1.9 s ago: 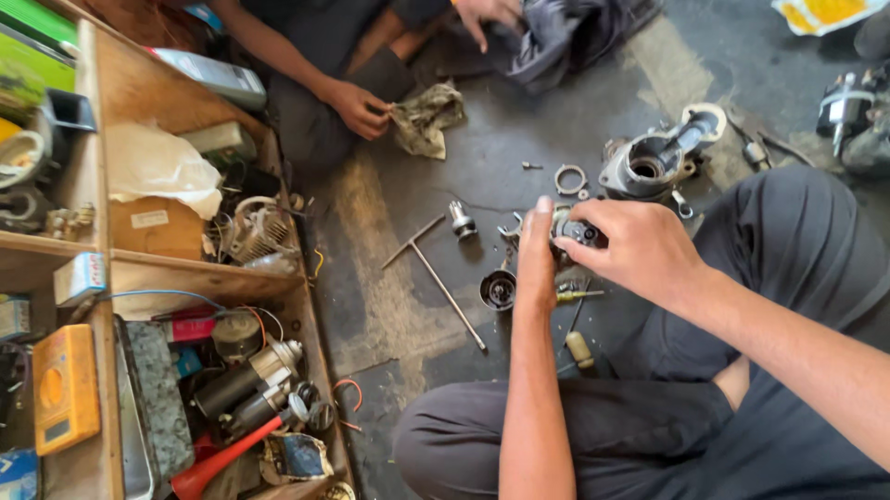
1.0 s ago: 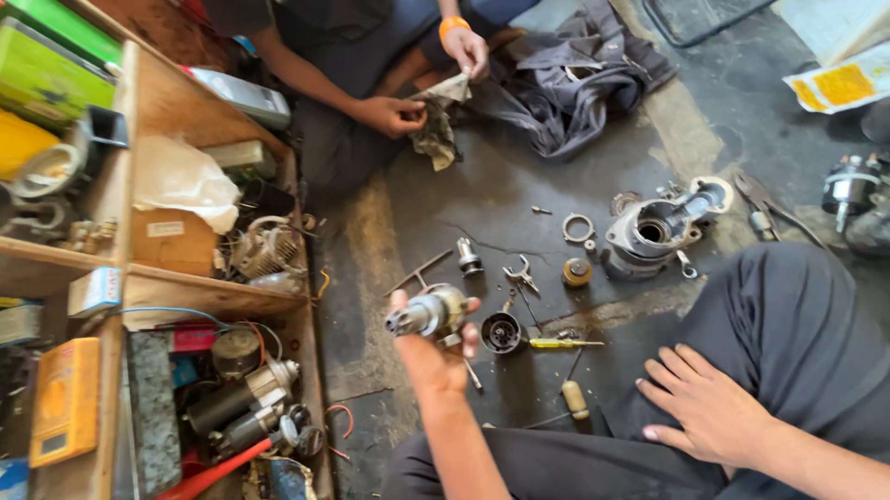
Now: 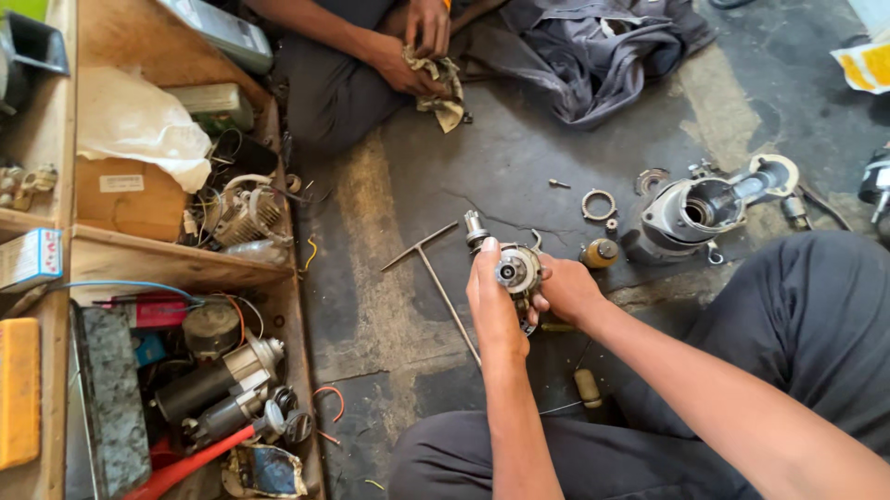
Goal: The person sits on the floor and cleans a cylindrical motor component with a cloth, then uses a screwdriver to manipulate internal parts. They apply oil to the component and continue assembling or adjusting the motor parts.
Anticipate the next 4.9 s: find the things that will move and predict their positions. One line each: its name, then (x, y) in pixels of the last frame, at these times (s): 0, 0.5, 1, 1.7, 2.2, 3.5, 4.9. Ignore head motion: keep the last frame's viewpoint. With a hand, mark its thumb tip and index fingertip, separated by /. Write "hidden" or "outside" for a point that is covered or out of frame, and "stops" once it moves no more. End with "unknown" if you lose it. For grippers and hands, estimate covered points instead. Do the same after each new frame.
cylindrical metal starter drive gear assembly: (516, 271) (537, 262) (493, 274) (516, 269) (546, 269) (530, 264) (531, 275)
left hand: (485, 243)/(518, 254) (505, 229)/(535, 240) (457, 251)/(504, 259) (487, 240)/(513, 250) (513, 237)/(528, 248) (507, 235)/(538, 248) (509, 241)/(539, 255)
right hand: (526, 271)/(527, 260) (603, 259)/(600, 253) (574, 318)/(574, 302) (543, 287)/(545, 270) (561, 285)/(558, 263) (846, 447)/(814, 409) outside

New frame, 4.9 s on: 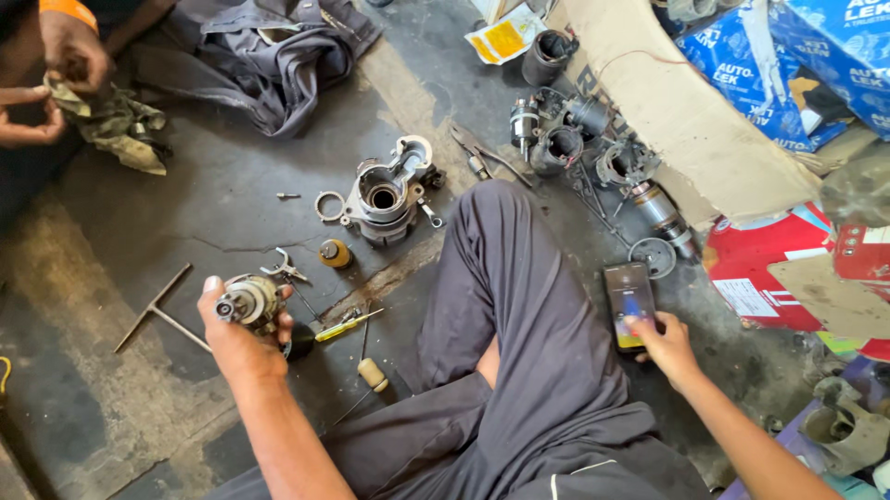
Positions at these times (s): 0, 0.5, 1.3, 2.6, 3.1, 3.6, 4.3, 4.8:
cylindrical metal starter drive gear assembly: (250, 303) (250, 303) (266, 277) (209, 289) (301, 269) (386, 273) stops
left hand: (207, 280)/(254, 280) (208, 281)/(256, 282) (227, 261)/(258, 264) (155, 287)/(199, 279) (273, 253)/(298, 255) (368, 246)/(384, 257) stops
right hand: (624, 311)/(640, 307) (639, 309)/(637, 301) (574, 215)/(576, 203) (221, 305)/(224, 307) (372, 268)/(368, 263) (409, 263)/(402, 254) (419, 260)/(413, 246) (416, 262)/(407, 254)

